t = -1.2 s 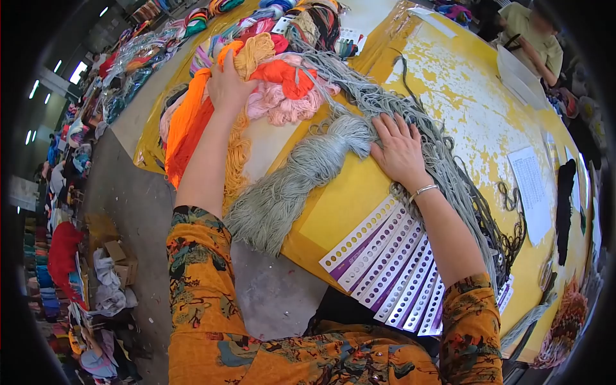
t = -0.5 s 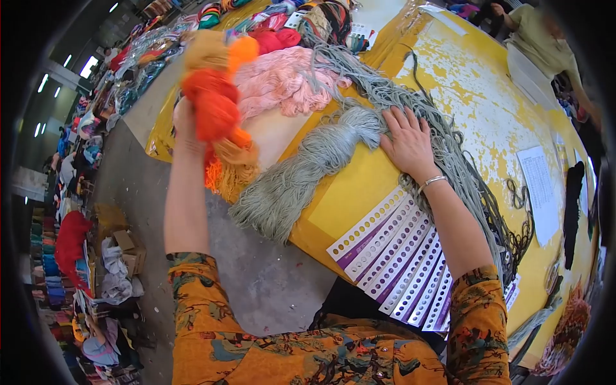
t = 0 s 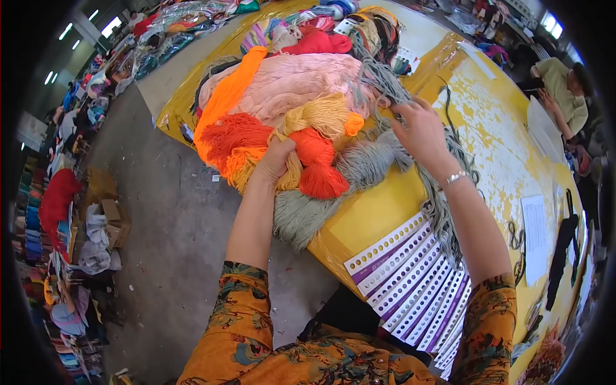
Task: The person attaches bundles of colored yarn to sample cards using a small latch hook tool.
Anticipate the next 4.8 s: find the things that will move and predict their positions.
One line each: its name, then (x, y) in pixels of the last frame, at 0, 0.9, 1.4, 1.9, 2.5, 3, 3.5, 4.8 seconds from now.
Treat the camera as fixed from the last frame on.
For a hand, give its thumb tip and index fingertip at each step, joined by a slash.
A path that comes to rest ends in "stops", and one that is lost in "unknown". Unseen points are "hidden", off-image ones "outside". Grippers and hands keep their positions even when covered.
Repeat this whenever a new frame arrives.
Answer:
bunch of golden, red-orange and orange yarn skeins: (289, 149) (288, 153) hidden hidden (291, 148) (270, 135) (283, 143) (270, 87)
pale pink yarn skein: (298, 82) (284, 78) hidden hidden (475, 111) stops
crimson red yarn skein: (313, 44) (313, 44) (313, 44) (313, 44) (313, 44) (296, 84) (270, 77) (328, 125)
right hand: (396, 123)/(401, 117) (309, 44)/(303, 33) unknown

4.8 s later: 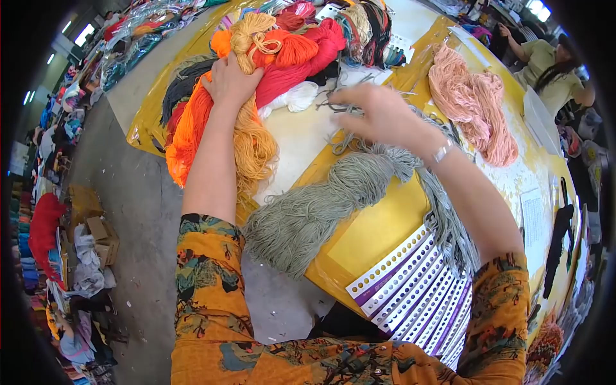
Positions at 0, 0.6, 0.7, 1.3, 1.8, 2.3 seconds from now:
bunch of golden, red-orange and orange yarn skeins: (245, 87) (255, 119) (255, 122) (235, 131) stops
grey-green knotted yarn skein: (332, 194) (328, 212) (334, 218) (337, 302) outside outside
left hand: (259, 70)/(228, 53) (266, 123)/(244, 96) (268, 129)/(245, 100) (322, 335)/(328, 285) outside outside/(312, 378)
right hand: (342, 123)/(337, 100) (382, 196)/(354, 169) (380, 198)/(351, 180) (397, 282)/(395, 302) outside/(349, 358) (343, 362)/(304, 370)

